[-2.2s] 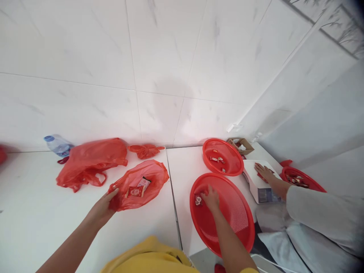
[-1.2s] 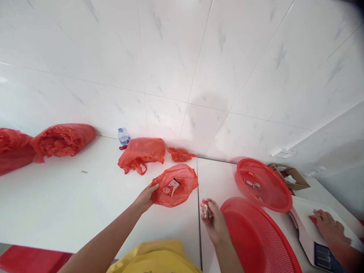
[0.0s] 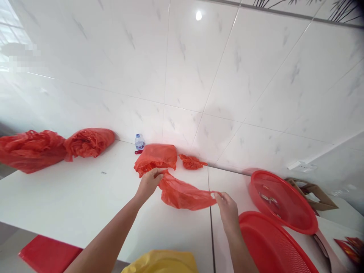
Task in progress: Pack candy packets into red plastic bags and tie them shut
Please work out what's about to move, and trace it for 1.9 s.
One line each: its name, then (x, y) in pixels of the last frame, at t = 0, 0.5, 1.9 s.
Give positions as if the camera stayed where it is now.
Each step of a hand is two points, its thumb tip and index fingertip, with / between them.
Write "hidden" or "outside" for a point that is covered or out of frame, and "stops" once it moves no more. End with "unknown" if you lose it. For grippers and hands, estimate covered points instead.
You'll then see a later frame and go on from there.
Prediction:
red plastic bag: (185, 195) (181, 208) (175, 205)
left hand: (163, 175)/(164, 173) (167, 182)/(167, 185) (171, 202)/(175, 199)
right hand: (216, 193)/(215, 199) (207, 195)/(205, 197) (183, 201)/(177, 207)

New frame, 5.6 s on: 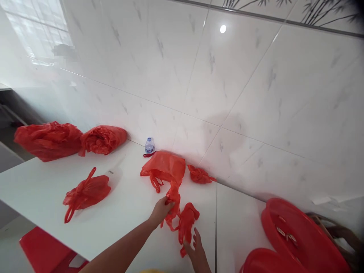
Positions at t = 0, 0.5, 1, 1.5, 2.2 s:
red plastic bag: (187, 224) (194, 228) (196, 234) (199, 231) (205, 233)
red plastic bag: (172, 206) (169, 218) (170, 239) stops
left hand: (173, 202)/(173, 205) (174, 222)/(174, 213) (182, 227)/(183, 223) (167, 211)/(171, 205) (178, 212)/(175, 210)
right hand: (185, 238)/(190, 224) (195, 242)/(193, 240) (206, 243)/(201, 241) (225, 239)/(224, 239) (235, 235)/(228, 231)

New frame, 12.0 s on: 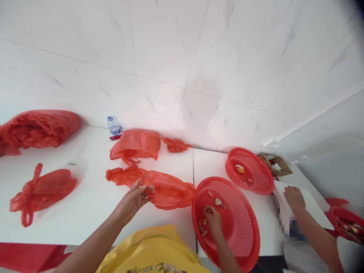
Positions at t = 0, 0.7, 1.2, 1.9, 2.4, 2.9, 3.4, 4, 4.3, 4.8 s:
red plastic bag: (168, 190) (168, 187) (170, 185) (170, 185) (169, 185) (167, 186) (165, 186) (165, 183) (165, 184) (165, 186)
large red plastic colander basket: (226, 223) (226, 223) (226, 223) (226, 223) (226, 223) (226, 223) (226, 223) (227, 220) (239, 219) (240, 218)
handful of red candy packets: (207, 213) (163, 184) stops
handful of mixed candy packets: (218, 202) (218, 202) (202, 226) (215, 202) (210, 194) (209, 200) (179, 184) hidden hidden hidden
right hand: (206, 209)/(206, 205) (186, 191)/(183, 188) (201, 227)/(202, 226) (219, 208)/(219, 201) (213, 198)/(212, 191) (207, 202)/(206, 200) (178, 188)/(181, 179) (194, 227)/(191, 210) (205, 219)/(202, 205) (187, 180)/(191, 175)

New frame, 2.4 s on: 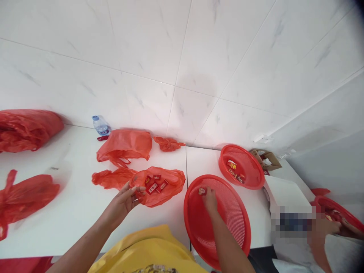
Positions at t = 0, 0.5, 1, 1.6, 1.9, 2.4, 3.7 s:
red plastic bag: (159, 187) (156, 187) (154, 188) (155, 185) (154, 186) (155, 188) (148, 221)
large red plastic colander basket: (217, 221) (217, 221) (217, 221) (218, 218) (230, 217) stops
handful of mixed candy packets: (202, 192) (202, 199) (169, 185) hidden hidden hidden hidden
left hand: (138, 188)/(139, 185) (134, 189)/(135, 184) (133, 190)/(134, 186) (133, 189)/(133, 186) (131, 190)/(133, 187) (129, 192)/(132, 186) (135, 209)/(137, 208)
right hand: (206, 196)/(205, 190) (199, 201)/(198, 199) (169, 189)/(171, 179) (186, 227)/(183, 210) (198, 218)/(195, 204) (178, 180)/(183, 175) (155, 199)/(150, 195)

